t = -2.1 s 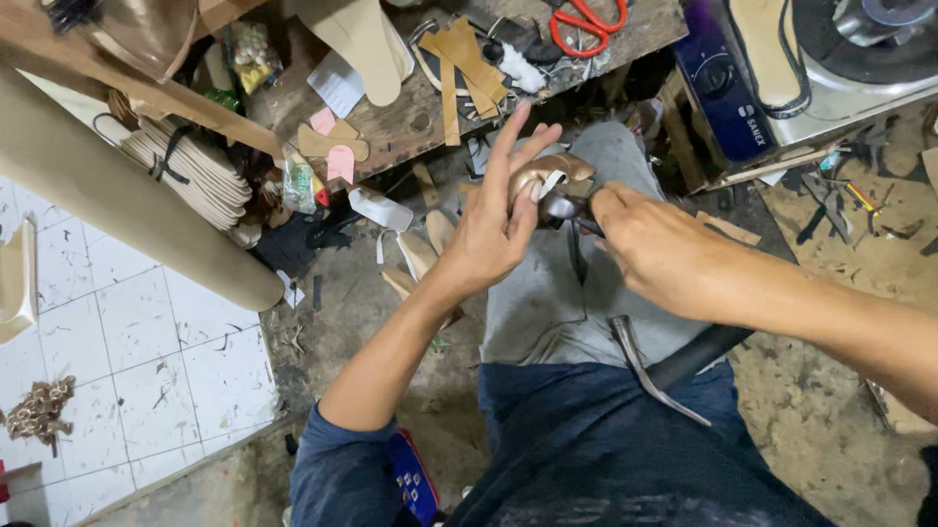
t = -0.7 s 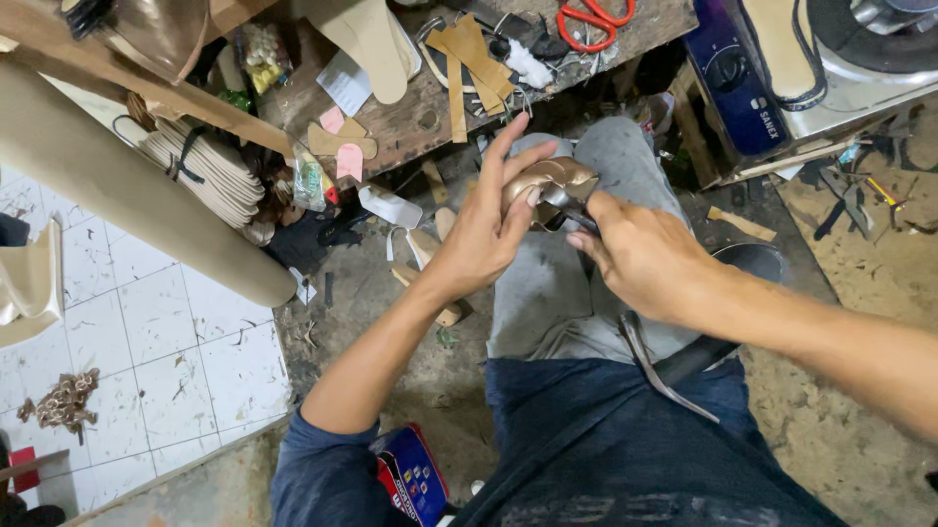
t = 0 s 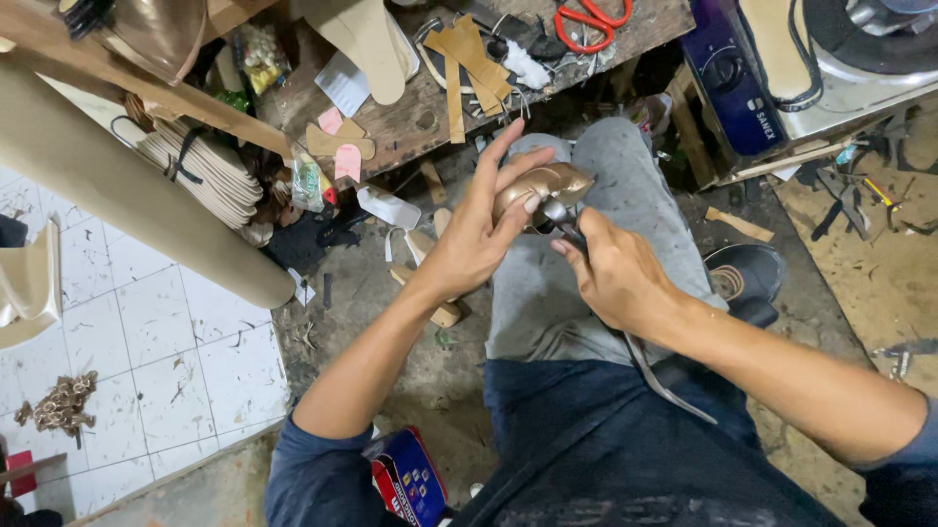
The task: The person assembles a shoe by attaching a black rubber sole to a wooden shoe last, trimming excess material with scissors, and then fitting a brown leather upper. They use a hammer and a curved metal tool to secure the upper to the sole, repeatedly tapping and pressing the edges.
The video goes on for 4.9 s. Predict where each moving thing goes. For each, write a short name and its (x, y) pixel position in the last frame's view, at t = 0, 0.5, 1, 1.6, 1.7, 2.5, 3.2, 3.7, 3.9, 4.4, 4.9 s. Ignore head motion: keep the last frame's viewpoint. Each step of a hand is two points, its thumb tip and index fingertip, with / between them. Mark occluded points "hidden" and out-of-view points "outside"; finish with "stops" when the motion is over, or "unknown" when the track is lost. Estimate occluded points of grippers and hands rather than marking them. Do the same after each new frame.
bronze leather shoe on a last: (542, 187) (549, 187) (539, 192) (541, 191) (540, 192) (539, 191) (533, 196) (528, 192) (531, 191) (593, 225) (590, 230)
black-handled metal pincers: (572, 230) (583, 225) (558, 231) (565, 239) (565, 240) (565, 237) (547, 248) (568, 362) (581, 343) stops
curved-head hammer with black handle: (660, 381) (660, 381) (660, 381) (660, 381) (660, 381) (660, 381) (660, 381) (660, 381) (677, 359) (736, 233) (712, 209)
left hand: (531, 206)/(517, 123) (534, 202)/(524, 127) (523, 213)/(518, 139) (521, 213)/(501, 140) (522, 216)/(504, 142) (517, 214)/(512, 155) (516, 223)/(512, 180) (510, 211)/(505, 148) (511, 193)/(524, 132) (560, 112)/(612, 151) (549, 116)/(606, 156)
right hand: (559, 242)/(580, 224) (583, 254)/(604, 237) (574, 252)/(578, 231) (557, 262)/(575, 253) (561, 265)/(583, 254) (559, 261)/(580, 250) (531, 269)/(544, 255) (595, 374)/(587, 343) (698, 355)/(674, 307) (716, 291)/(721, 265) (664, 250)/(670, 227)

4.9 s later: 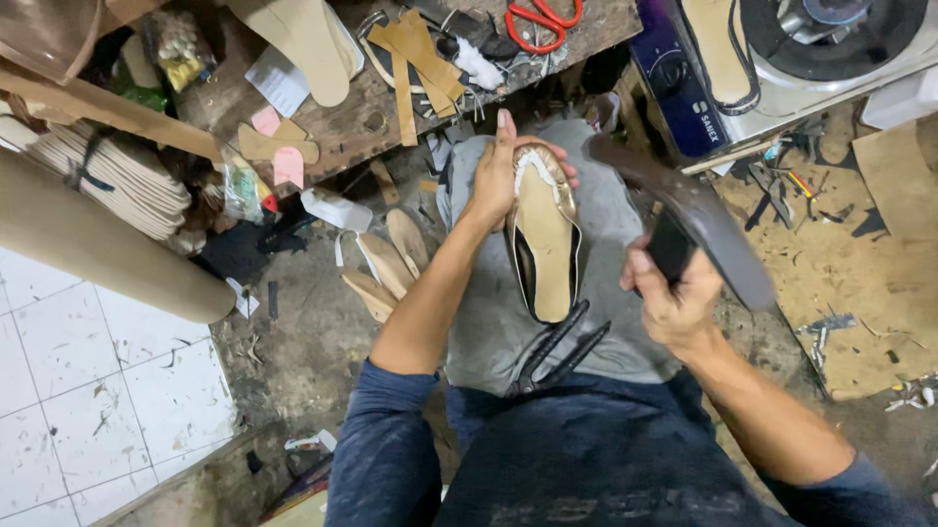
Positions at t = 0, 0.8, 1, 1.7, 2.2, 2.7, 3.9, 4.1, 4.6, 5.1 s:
bronze leather shoe on a last: (545, 231) (547, 232) (547, 232) (550, 234) (553, 238) (559, 236) (595, 196) (596, 134) (530, 133) (565, 163)
curved-head hammer with black handle: (679, 234) (606, 230) (702, 218) (666, 176) (597, 209) (584, 198) (631, 371) (631, 371) (649, 346) (661, 352)
left hand: (500, 117)/(557, 157) (498, 122)/(559, 152) (490, 133)/(552, 160) (492, 135)/(553, 161) (504, 127)/(566, 154) (502, 124)/(566, 142) (496, 128)/(513, 74) (547, 192)/(543, 136) (528, 206)/(495, 140) (537, 200)/(536, 189)
right hand: (619, 253)/(623, 230) (597, 251)/(610, 242) (676, 217)/(648, 238) (630, 193)/(626, 221) (613, 226)/(620, 208) (583, 224)/(606, 211) (657, 278)/(604, 219) (601, 267)/(664, 176) (617, 345)/(612, 322) (589, 303)/(602, 280)

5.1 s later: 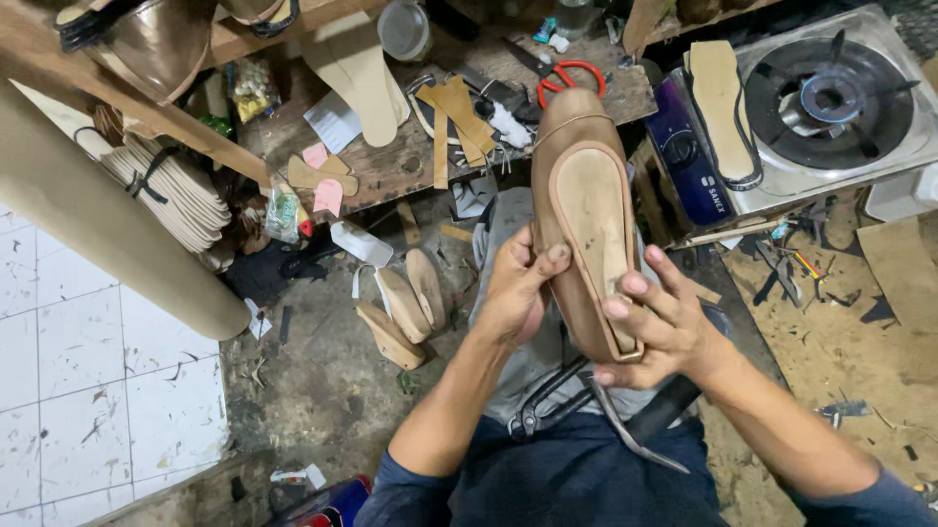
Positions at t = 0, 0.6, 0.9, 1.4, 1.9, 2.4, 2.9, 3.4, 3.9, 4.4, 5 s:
bronze leather shoe on a last: (586, 222) (560, 254) (552, 259) (563, 179) (595, 197) (621, 239) (623, 250) (572, 162) (551, 162) (601, 209) (560, 172)
black-handled metal pincers: (550, 403) (550, 403) (548, 405) (530, 398) (714, 298) (736, 337) (752, 343) (646, 193) (628, 227) (724, 300) (612, 208)
left hand: (557, 253)/(556, 244) (572, 252)/(554, 174) (562, 239)/(543, 184) (587, 213)/(571, 137) (612, 238)/(617, 173) (626, 275)/(648, 223) (630, 285)/(655, 233) (586, 182)/(587, 115) (568, 176)/(555, 113) (609, 237)/(628, 191) (565, 192)/(577, 134)
right hand: (600, 354)/(616, 327) (570, 253)/(592, 187) (567, 383)/(567, 364) (537, 404)/(530, 383) (682, 310)/(692, 302) (705, 341)/(678, 332) (696, 342)/(680, 337) (618, 211)/(647, 195) (607, 247)/(603, 244) (658, 284)/(642, 300) (591, 222)/(608, 216)

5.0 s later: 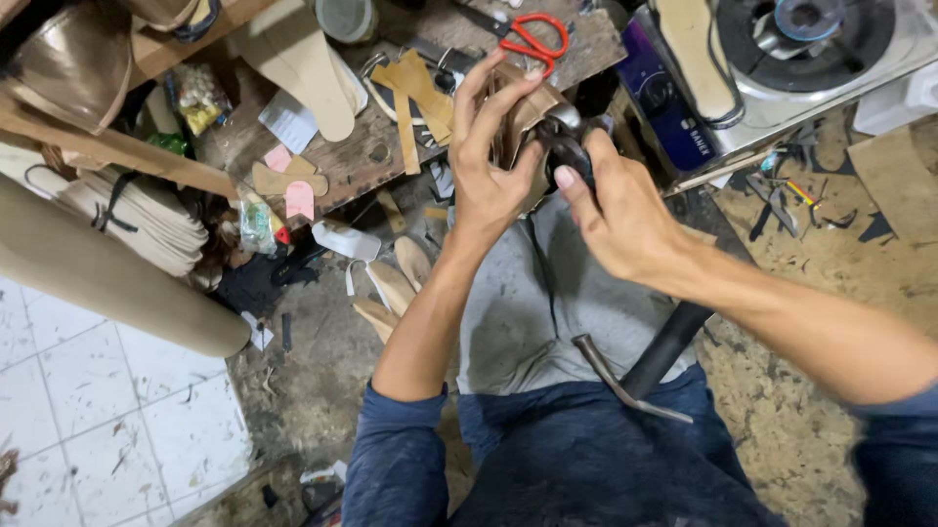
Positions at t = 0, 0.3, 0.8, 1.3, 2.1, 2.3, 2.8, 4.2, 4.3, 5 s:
bronze leather shoe on a last: (522, 124) (518, 124) (521, 129) (516, 197) (533, 216) (534, 239) (536, 262) (521, 194) (520, 199) (530, 199)
black-handled metal pincers: (569, 152) (554, 139) (560, 152) (561, 381) stops
left hand: (531, 145)/(533, 78) (516, 130)/(519, 68) (526, 142)/(523, 82) (491, 152)/(481, 108) (541, 236)/(505, 174) (529, 259)/(495, 202) (538, 287)/(491, 226) (430, 180)/(456, 189) (431, 185)/(452, 203) (503, 250)/(479, 198)
right hand: (562, 174)/(580, 165) (537, 157)/(555, 147) (542, 168)/(561, 144) (549, 324)/(549, 317) (552, 231)/(554, 185) (563, 263)/(566, 227) (563, 287)/(571, 260) (599, 222)/(569, 163) (594, 222)/(566, 164) (542, 311)/(541, 286)

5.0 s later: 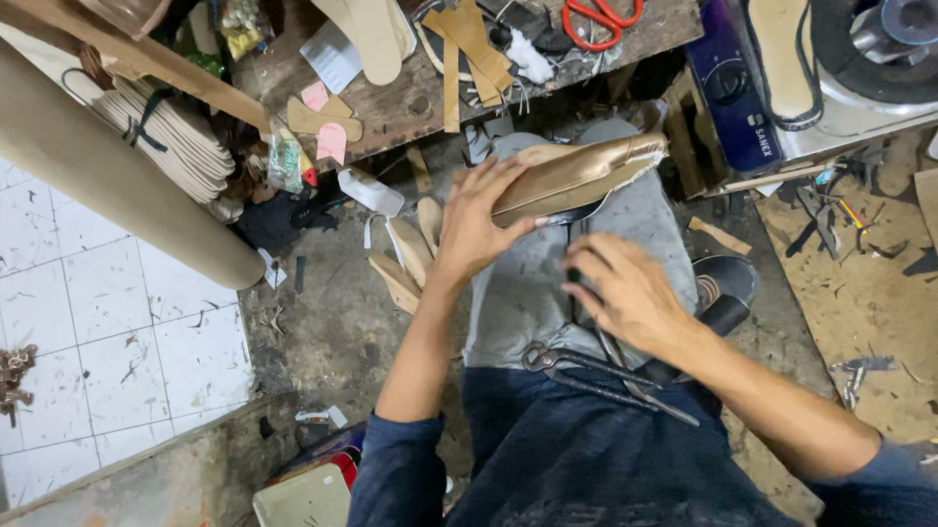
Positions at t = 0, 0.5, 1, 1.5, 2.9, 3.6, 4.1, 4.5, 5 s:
bronze leather shoe on a last: (575, 176) (589, 162) (589, 160) (578, 167) (602, 161) (604, 170) (597, 152) (595, 153) (589, 147)
black-handled metal pincers: (583, 372) (592, 337) (659, 216) (647, 208) (603, 231) (589, 235) (589, 214) (605, 201) (606, 184)
left hand: (537, 225)/(521, 167) (583, 186)/(582, 125) (582, 185)/(586, 126) (530, 207)/(529, 158) (544, 203)/(565, 161) (544, 217)/(564, 172) (563, 180)/(569, 134) (563, 186)/(567, 136) (563, 179)/(570, 120)
right hand: (567, 293)/(571, 267) (575, 366)/(598, 354) (611, 210)/(618, 221) (613, 206)/(623, 215) (584, 250)/(594, 235) (583, 255)/(608, 247) (602, 239)/(612, 219) (625, 231)/(632, 210) (636, 225)/(634, 205)

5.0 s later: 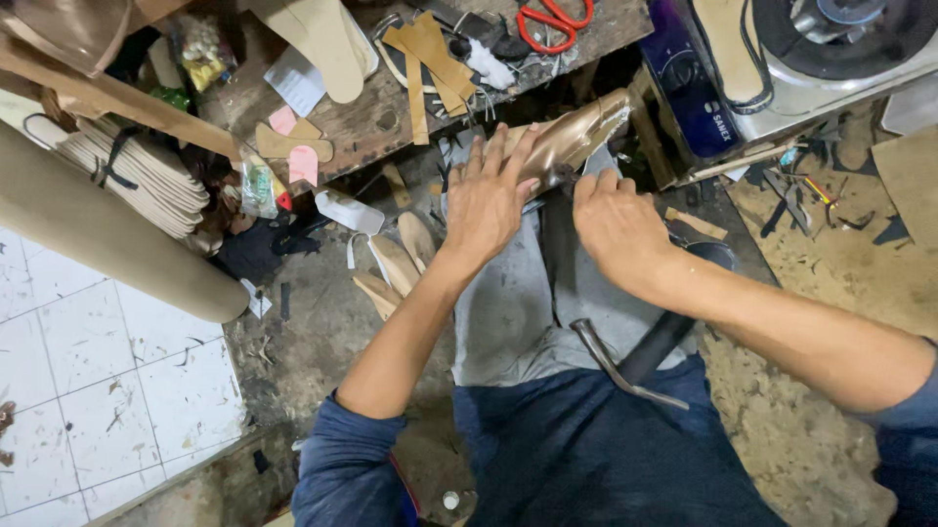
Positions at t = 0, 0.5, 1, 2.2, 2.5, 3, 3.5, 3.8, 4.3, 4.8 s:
bronze leather shoe on a last: (554, 149) (554, 149) (557, 156) (556, 163) (558, 169) (558, 172) (556, 204) (553, 205) (552, 202) (560, 199)
black-handled metal pincers: (572, 183) (588, 171) (603, 171) (614, 184) (576, 259) (587, 357) stops
curved-head hammer with black handle: (657, 347) (657, 347) (657, 347) (657, 347) (657, 347) (657, 382) (892, 251) (701, 217) (625, 223) (619, 230)
left hand: (532, 183)/(533, 124) (542, 177)/(543, 116) (553, 178)/(553, 116) (567, 167)/(568, 126) (571, 163)/(565, 135) (553, 219)/(542, 131) (550, 228)/(548, 185) (550, 228)/(552, 184) (551, 227)/(550, 187) (517, 229)/(496, 179)
right hand: (608, 221)/(604, 201) (617, 210)/(617, 185) (609, 207)/(606, 193) (623, 219)/(617, 207) (591, 281)/(587, 272) (689, 380)/(644, 352) (759, 246)/(777, 227) (651, 221)/(661, 220) (602, 254)/(613, 242) (603, 253)/(618, 246)

